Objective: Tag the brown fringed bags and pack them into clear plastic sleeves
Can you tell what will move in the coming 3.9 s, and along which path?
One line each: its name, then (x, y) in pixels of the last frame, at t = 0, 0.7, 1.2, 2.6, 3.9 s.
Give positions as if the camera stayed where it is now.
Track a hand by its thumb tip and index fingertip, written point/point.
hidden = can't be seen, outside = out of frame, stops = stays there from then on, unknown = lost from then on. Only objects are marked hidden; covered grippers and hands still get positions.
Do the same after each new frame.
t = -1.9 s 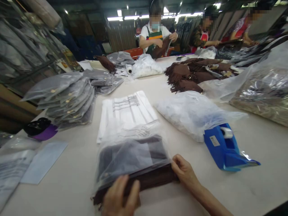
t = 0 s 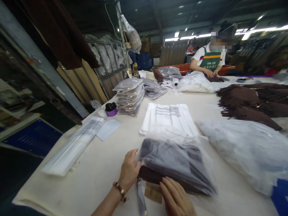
brown fringed bag: (176, 165) (170, 154) (170, 155) stops
clear plastic sleeve: (176, 157) (170, 151) stops
brown paper hang tag: (153, 192) (153, 192) (149, 181) (152, 169) (152, 177)
left hand: (136, 161)/(138, 151) (135, 162)/(136, 167) (138, 157)/(138, 159) (143, 160)/(143, 159) (144, 160)/(144, 156)
right hand: (172, 199)/(160, 188) (165, 166)/(160, 158) (159, 193)/(151, 183) (161, 173)/(158, 174) (160, 181)/(158, 185)

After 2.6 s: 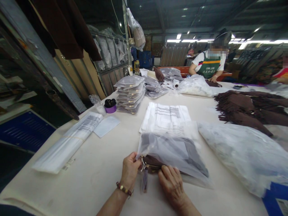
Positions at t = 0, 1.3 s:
brown paper hang tag: (154, 169) (154, 177)
right hand: (162, 174)/(159, 174) (162, 181)/(159, 186)

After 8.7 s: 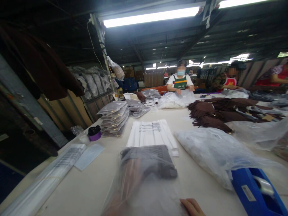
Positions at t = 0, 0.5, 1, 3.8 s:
clear plastic sleeve: (146, 183) (150, 184) (153, 186) (148, 177)

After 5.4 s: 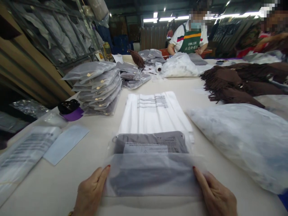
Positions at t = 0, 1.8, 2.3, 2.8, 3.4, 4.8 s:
brown fringed bag: (151, 161) hidden hidden (149, 191) (137, 159) (192, 207)
clear plastic sleeve: (152, 166) hidden hidden (145, 202) (137, 167) outside

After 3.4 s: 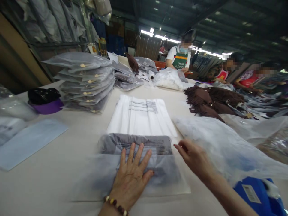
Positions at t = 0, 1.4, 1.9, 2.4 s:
brown fringed bag: (135, 159) (186, 197) (186, 197) (128, 183)
clear plastic sleeve: (134, 167) (200, 212) (200, 212) (126, 191)
right hand: (171, 149)/(173, 151) outside outside (135, 202)/(142, 210)

